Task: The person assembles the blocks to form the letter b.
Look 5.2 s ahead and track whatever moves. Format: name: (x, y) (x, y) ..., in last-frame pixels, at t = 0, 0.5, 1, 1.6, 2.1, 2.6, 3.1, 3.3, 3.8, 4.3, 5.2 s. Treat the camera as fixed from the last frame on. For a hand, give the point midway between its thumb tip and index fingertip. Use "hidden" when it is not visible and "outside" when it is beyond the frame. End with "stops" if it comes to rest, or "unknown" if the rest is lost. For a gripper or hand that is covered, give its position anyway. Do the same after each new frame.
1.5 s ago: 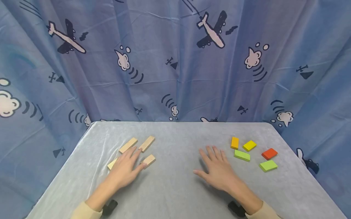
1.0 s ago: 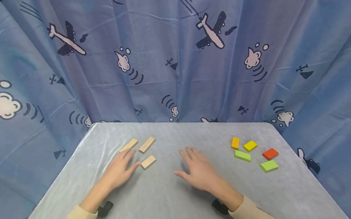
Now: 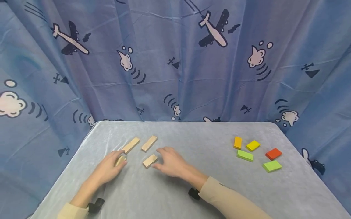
short tan wooden block: (150, 161) (149, 161) (148, 161) (155, 162) (167, 160) (184, 151) (190, 148) (190, 148) (188, 149) stops
short pale wooden block with striped grain: (120, 161) (120, 161) (120, 162) (119, 163) (120, 163) (119, 163) (120, 163) (120, 163) (122, 164) (131, 162) (164, 163)
left hand: (132, 155) (130, 159) (129, 162) (129, 162) (129, 162) (129, 162) (129, 162) (129, 163) (130, 164) (139, 162) (173, 164)
right hand: (161, 157) (156, 160) (156, 163) (161, 162) (173, 160) (189, 151) (196, 146) (196, 146) (195, 148) stops

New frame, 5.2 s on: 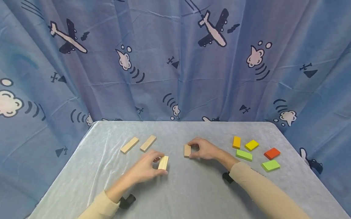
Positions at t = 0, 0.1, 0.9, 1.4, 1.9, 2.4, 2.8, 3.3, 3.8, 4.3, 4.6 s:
short tan wooden block: (188, 151) (188, 151) (187, 151) (187, 151) (186, 154) (185, 157) (185, 159) stops
short pale wooden block with striped grain: (163, 163) (167, 164) (183, 168) (186, 171) (186, 171) (186, 172) (185, 174) (184, 176) stops
left hand: (172, 164) (176, 164) (191, 169) (191, 172) (190, 172) (189, 172) (189, 175) (189, 177) (189, 177) (187, 174) (180, 165)
right hand: (194, 150) (194, 150) (194, 150) (194, 150) (193, 154) (192, 156) (191, 160) (189, 161) stops

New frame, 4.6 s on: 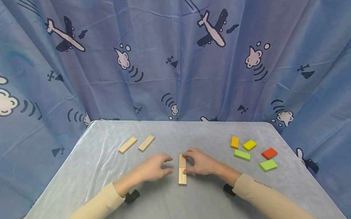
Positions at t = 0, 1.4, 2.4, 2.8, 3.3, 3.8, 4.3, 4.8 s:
long wooden block: (146, 143) (148, 141) (149, 142) (150, 142) (158, 141) (166, 141) (174, 140) (181, 143)
left hand: (179, 165) (153, 140) (156, 142) (157, 141) (165, 141) (173, 141) (181, 140) (187, 148)

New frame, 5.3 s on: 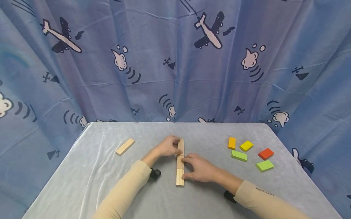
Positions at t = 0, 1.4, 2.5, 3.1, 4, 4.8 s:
long wooden block: (125, 147) (125, 147) (129, 145) (127, 147) (129, 146) (136, 144)
left hand: (187, 145) (174, 143) (137, 138) (134, 144) (137, 145) (144, 144)

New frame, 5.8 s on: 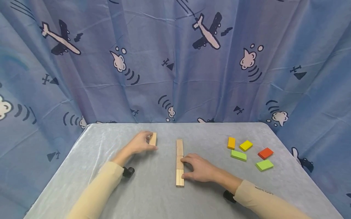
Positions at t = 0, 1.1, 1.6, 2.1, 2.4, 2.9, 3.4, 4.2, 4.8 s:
long wooden block: (153, 139) (170, 128) (177, 130) (179, 132) stops
left hand: (161, 140) (178, 129) (185, 130) (187, 135) (186, 131) (187, 132) (186, 132) (185, 136) (183, 147)
right hand: (186, 167) (186, 168) (186, 168) (186, 168) (186, 168) (186, 168) (185, 168) (188, 168) (200, 164)

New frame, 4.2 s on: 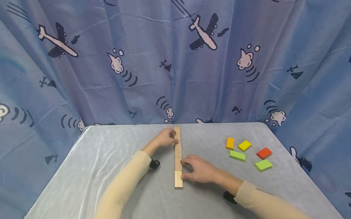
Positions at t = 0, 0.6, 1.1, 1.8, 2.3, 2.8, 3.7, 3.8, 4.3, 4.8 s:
light green block: (237, 156) (237, 156) (237, 156) (237, 156) (237, 156) (234, 155) (234, 154) (233, 154) (224, 152) (210, 150)
left hand: (183, 137) (182, 148) (181, 159) (183, 164) stops
right hand: (186, 169) (199, 165) (211, 162) (227, 155) (234, 150) (241, 151) (243, 155) (242, 155) (232, 153) (219, 150)

